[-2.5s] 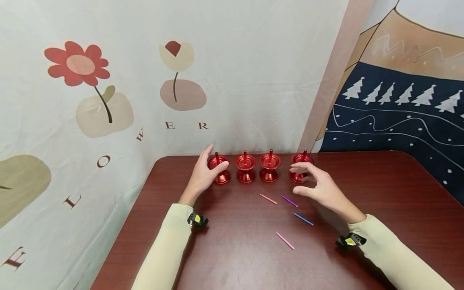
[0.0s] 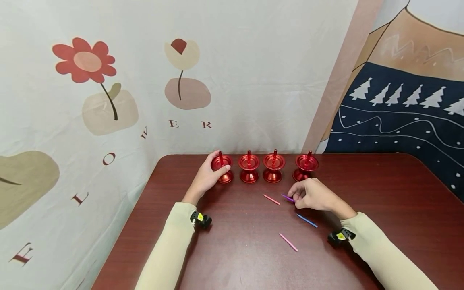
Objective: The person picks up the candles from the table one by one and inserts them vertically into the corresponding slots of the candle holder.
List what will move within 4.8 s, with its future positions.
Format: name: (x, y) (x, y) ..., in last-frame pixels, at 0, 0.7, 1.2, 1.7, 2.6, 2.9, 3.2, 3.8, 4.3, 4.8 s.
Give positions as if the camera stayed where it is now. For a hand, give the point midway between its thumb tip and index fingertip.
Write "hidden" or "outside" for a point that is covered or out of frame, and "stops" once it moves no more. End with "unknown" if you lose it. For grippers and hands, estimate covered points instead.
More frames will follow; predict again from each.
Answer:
purple candle: (289, 198) (280, 190) (259, 169) (232, 149) (221, 150) (221, 150) (220, 150) (214, 151) stops
right hand: (288, 202) (278, 196) (251, 175) (223, 154) (213, 153) (213, 152) (212, 151) (216, 155) (248, 169) (272, 186)

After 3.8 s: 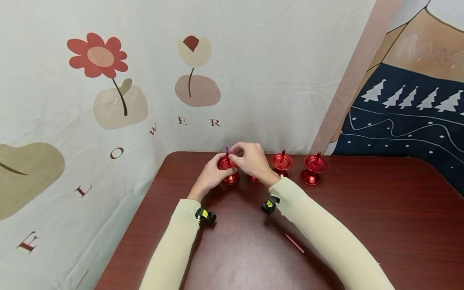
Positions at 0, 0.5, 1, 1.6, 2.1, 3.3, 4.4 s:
left hand: (225, 161) (220, 160) (216, 153) (232, 145) (246, 157) stops
right hand: (224, 154) (256, 169) (280, 186) (276, 195) (274, 201) (276, 202) (270, 197)

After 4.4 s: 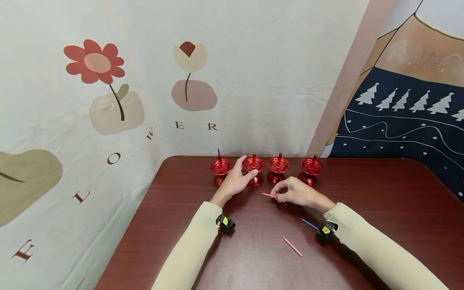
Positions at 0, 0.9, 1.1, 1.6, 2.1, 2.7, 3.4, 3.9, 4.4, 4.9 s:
salmon-red candle: (270, 196) (266, 164) (262, 156) (257, 149) stops
right hand: (268, 199) (261, 170) (256, 161) (251, 149) stops

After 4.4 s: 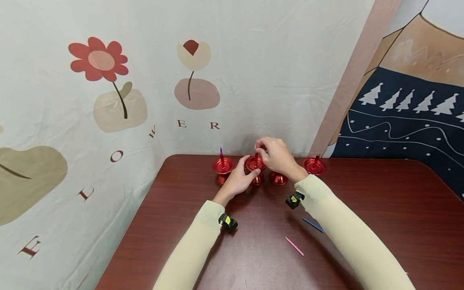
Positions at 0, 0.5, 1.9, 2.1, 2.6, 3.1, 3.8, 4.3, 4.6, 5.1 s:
blue candle: (312, 226) (312, 226) (312, 226) (312, 226) (312, 226) (314, 225) (313, 222) (312, 224) (312, 224) (308, 212)
left hand: (248, 163) (247, 163) (243, 158) (242, 154) (258, 155) (271, 161) (275, 161) stops
right hand: (251, 151) (251, 151) (301, 212) (303, 216) (307, 223) (308, 226) (309, 225) (310, 224) (311, 224) (306, 217)

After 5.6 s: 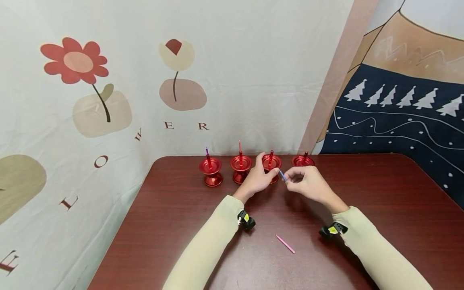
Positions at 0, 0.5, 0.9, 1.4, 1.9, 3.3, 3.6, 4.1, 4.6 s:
blue candle: (283, 176) (277, 157) (278, 147) (277, 144) (276, 144) stops
right hand: (280, 183) (272, 162) (271, 152) (270, 147) (268, 148) stops

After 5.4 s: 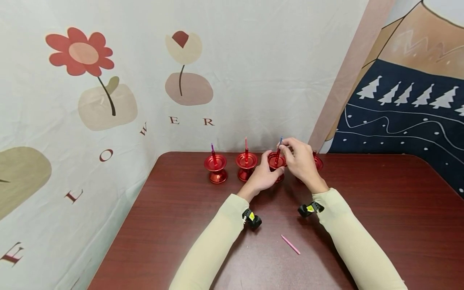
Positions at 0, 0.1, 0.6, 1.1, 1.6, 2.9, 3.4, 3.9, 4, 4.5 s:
pink candle: (291, 244) (291, 244) (291, 244) (291, 244) (291, 244) (291, 244) (293, 245) (301, 237) (305, 229) (325, 187)
left hand: (272, 158) (272, 159) (271, 159) (271, 158) (272, 150) (299, 161) (300, 161) stops
right hand: (274, 146) (274, 146) (273, 147) (274, 147) (284, 148) (285, 245) (291, 248) (302, 240) (304, 234) (319, 193)

